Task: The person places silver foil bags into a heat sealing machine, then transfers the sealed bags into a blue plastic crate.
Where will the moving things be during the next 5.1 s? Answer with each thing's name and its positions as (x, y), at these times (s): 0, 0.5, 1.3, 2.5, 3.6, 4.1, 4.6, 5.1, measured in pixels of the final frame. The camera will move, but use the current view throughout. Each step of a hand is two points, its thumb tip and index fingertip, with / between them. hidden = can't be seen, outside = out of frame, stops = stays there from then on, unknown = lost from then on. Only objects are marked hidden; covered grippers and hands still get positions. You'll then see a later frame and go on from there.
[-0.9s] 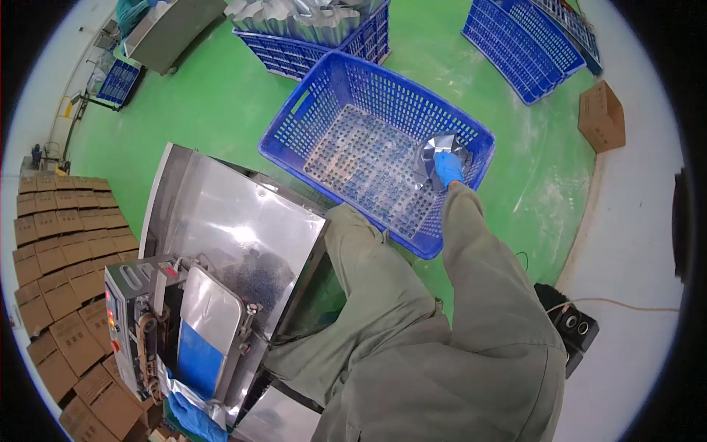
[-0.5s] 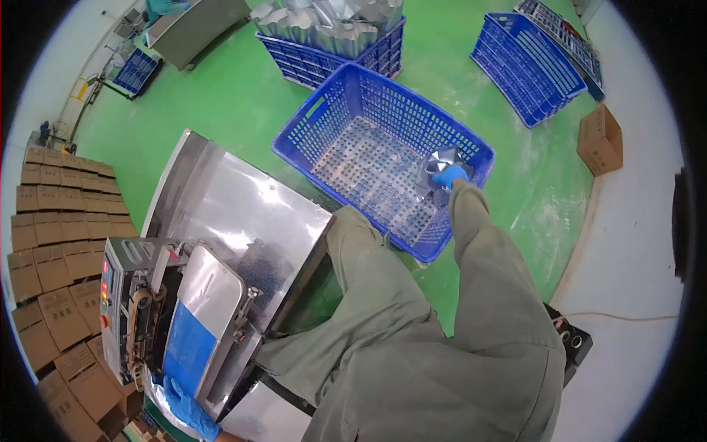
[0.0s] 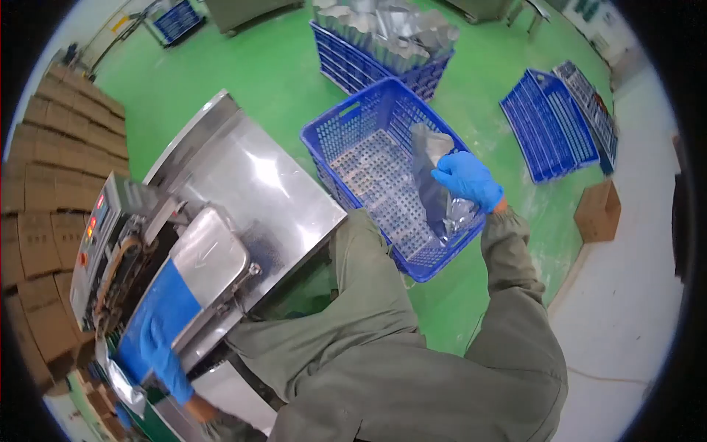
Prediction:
silver foil bag: (437, 180) hidden (90, 412) (162, 326) (140, 363) (113, 441) hidden hidden
silver foil bag: (461, 215) (461, 215) hidden (459, 213) (456, 199) (344, 176) (110, 303) (123, 289)
left hand: (158, 324)/(152, 316) (126, 286)/(116, 274) (116, 273)/(130, 260) (143, 331)/(130, 326) (169, 332)/(157, 328) (173, 273)/(159, 245) (113, 298)/(107, 288) (103, 310)/(105, 296)
right hand: (437, 177)/(448, 178) (142, 191)/(157, 174) (167, 198)/(174, 184) (437, 210)/(438, 213) (455, 201)/(453, 200) (428, 180)/(397, 160) (111, 236)/(97, 229) (161, 236)/(165, 226)

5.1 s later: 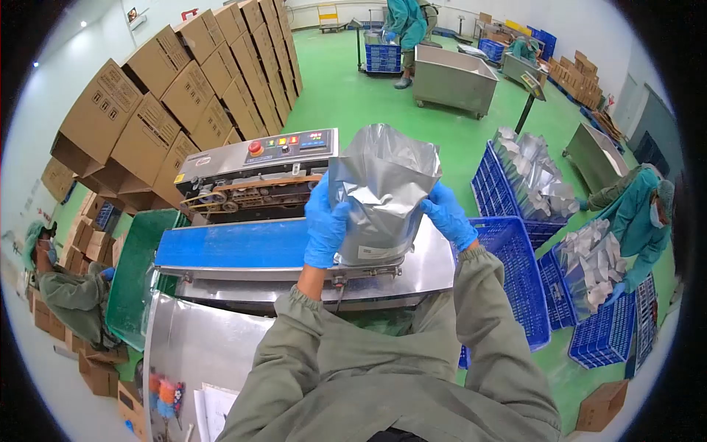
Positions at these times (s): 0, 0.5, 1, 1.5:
silver foil bag: (382, 197) (380, 213) (350, 232) (289, 272)
left hand: (337, 190)/(337, 185) (336, 187)/(348, 193) (310, 199)/(318, 212) (324, 276)/(292, 262)
right hand: (417, 198)/(417, 196) (425, 188)/(417, 198) (384, 204)/(386, 213) (363, 267)/(348, 267)

